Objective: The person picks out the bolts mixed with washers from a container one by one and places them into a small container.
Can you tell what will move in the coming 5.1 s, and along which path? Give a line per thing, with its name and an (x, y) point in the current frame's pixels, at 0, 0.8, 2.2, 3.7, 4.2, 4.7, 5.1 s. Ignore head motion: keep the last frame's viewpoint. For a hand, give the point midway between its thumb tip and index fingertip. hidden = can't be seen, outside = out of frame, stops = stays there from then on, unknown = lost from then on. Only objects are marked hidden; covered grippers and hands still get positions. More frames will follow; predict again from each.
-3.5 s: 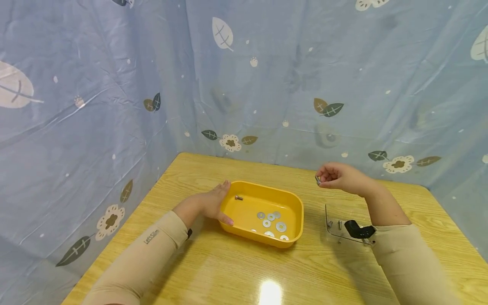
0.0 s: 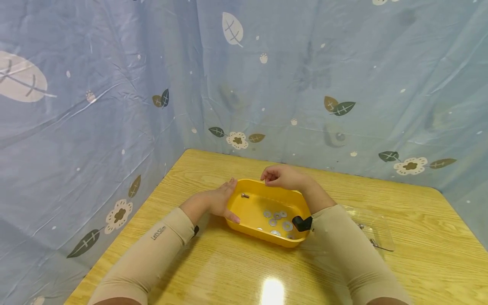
right hand: (265, 184) (245, 196) (246, 203) (238, 205) (238, 205) (243, 201) (251, 195)

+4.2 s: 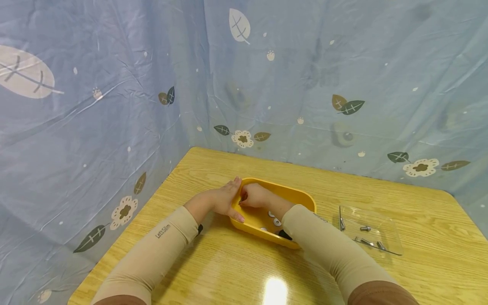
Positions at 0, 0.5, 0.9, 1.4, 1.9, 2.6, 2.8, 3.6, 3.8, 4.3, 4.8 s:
small silver bolt: (242, 201) (247, 198) (254, 193) (291, 179) (274, 220) (274, 220) (274, 220) (274, 220) (274, 220) (274, 221) (273, 213)
right hand: (243, 204) (248, 201) (256, 194) (293, 182) (333, 192) (304, 190) (292, 192) (272, 208) (271, 215) (271, 221) (269, 212)

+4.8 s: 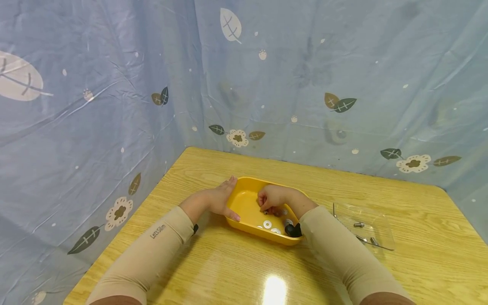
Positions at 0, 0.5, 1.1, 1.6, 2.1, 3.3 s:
small silver bolt: (265, 212) (262, 205) (261, 204) (260, 205) (267, 186) (351, 191)
right hand: (263, 211) (261, 210) (262, 209) (262, 208) (269, 189) (352, 193)

